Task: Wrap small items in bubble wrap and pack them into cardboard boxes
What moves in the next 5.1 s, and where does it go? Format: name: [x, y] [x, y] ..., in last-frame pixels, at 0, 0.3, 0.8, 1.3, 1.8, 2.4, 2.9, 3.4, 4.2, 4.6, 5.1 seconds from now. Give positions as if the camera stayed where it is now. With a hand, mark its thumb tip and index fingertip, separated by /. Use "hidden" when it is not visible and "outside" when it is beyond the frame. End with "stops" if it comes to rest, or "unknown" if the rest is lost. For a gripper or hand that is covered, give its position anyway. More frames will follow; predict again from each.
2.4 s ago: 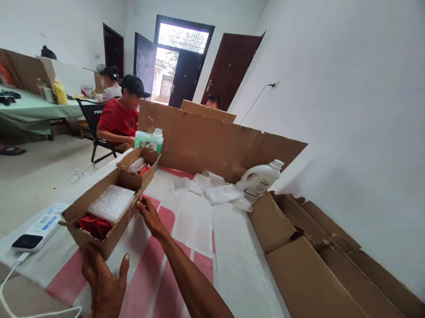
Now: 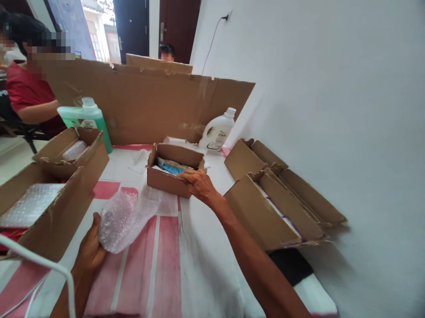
bubble wrap sheet: [126, 216] [134, 237] [169, 290] [173, 278] [168, 270] [166, 275] [167, 269] [167, 249] [168, 247] [167, 245] [171, 253]
left hand: [103, 212]/[113, 213] [120, 233]/[120, 232] [146, 244]/[144, 254] [157, 245]/[156, 224] [165, 271]/[160, 239] [130, 313]/[148, 283] [132, 289]/[143, 277] [146, 252]/[142, 249] [155, 276]/[162, 260] [152, 274]/[160, 260] [162, 286]/[165, 280]
right hand: [183, 180]/[177, 178] [184, 182]/[179, 179] [188, 251]/[183, 225] [196, 250]/[204, 231] [173, 269]/[182, 236] outside/[191, 276] [201, 280]/[194, 277] [195, 254]/[197, 267] [193, 244]/[200, 258] [179, 264]/[183, 255] [166, 282]/[163, 281]

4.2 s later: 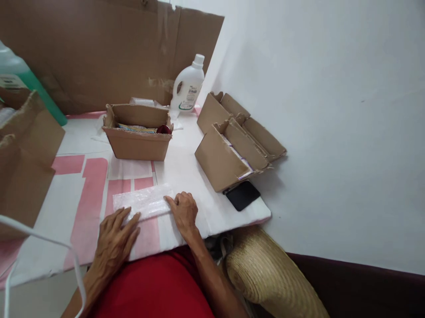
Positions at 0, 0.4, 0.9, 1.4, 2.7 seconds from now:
bubble wrap sheet: [143, 202] [142, 201] [145, 206] [150, 211] [151, 206]
left hand: [133, 226]/[137, 213] [131, 226]/[137, 213] [139, 231]/[142, 226] [137, 227]/[136, 229] [152, 222]/[159, 206]
right hand: [167, 195]/[174, 204] [154, 212]/[157, 205] [144, 227]/[142, 228] [165, 220]/[163, 223] [156, 214]/[156, 199]

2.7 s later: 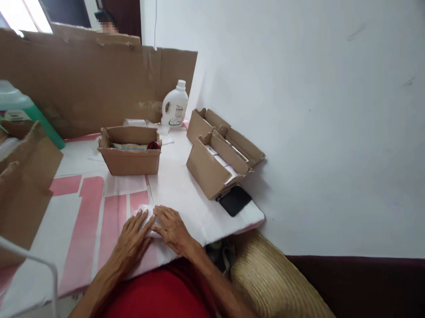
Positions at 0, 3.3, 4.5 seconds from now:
cardboard box with blue snack packets: [131, 151] [63, 148] [60, 152]
bubble wrap sheet: [147, 219] [61, 145] [61, 145]
left hand: [148, 234]/[154, 218] [95, 177]/[68, 173] [116, 177]/[108, 172]
right hand: [152, 226]/[151, 211] [89, 127]/[80, 134] [139, 120]/[135, 121]

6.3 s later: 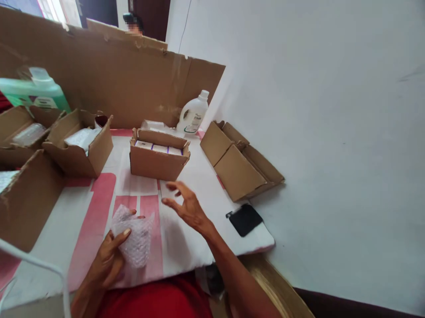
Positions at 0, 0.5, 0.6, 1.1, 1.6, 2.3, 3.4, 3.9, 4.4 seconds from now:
bubble wrap sheet: [133, 235] [146, 233] [146, 230] [152, 235] [156, 236] [154, 239] [151, 238] [151, 249] [153, 228]
left hand: [131, 229]/[130, 211] [116, 227]/[123, 218] [120, 229]/[118, 221] [119, 227]/[113, 236] [119, 226]/[124, 219] [141, 241]/[138, 213] [137, 272]/[136, 234] [106, 268]/[124, 251] [121, 246]/[119, 245]
right hand: [164, 197]/[164, 185] [176, 232]/[180, 232] [180, 230]/[185, 229] [186, 216]/[192, 222] [183, 219]/[186, 237] [182, 222]/[179, 239] [175, 270]/[177, 223] [186, 259]/[180, 240] [184, 236]/[183, 241]

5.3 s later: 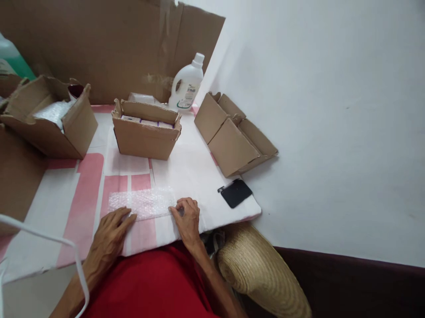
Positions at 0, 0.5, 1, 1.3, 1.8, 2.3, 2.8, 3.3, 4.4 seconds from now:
bubble wrap sheet: [141, 204] [142, 202] [143, 202] [143, 204] [152, 201] [161, 200] [159, 200] [172, 197] [150, 158]
left hand: [122, 226]/[135, 216] [124, 227]/[135, 216] [123, 227]/[136, 216] [113, 224]/[111, 217] [135, 215]/[124, 225] [154, 210]/[150, 212] [143, 208]/[134, 203] [160, 206]/[152, 203] [144, 162]/[144, 162]
right hand: [175, 205]/[177, 210] [138, 236]/[143, 208] [133, 240]/[135, 216] [134, 236]/[133, 219] [138, 233]/[135, 218] [151, 232]/[141, 229] [152, 222]/[151, 209] [166, 212]/[163, 211] [169, 162]/[169, 164]

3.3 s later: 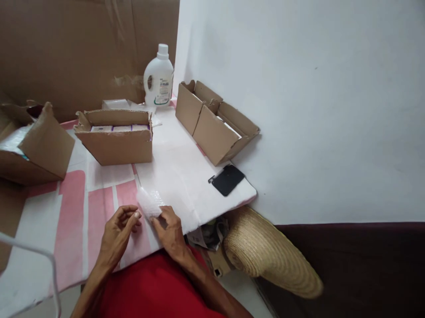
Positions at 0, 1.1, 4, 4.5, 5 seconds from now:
cardboard box with white and purple cartons: [116, 138] [116, 138] outside outside outside
bubble wrap sheet: [150, 203] [94, 175] outside stops
left hand: [141, 214]/[137, 212] [106, 176]/[114, 174] unknown
right hand: [153, 217]/[150, 217] [135, 169]/[138, 170] [38, 192]/[45, 184] [49, 222]/[50, 207] [176, 119]/[176, 106]

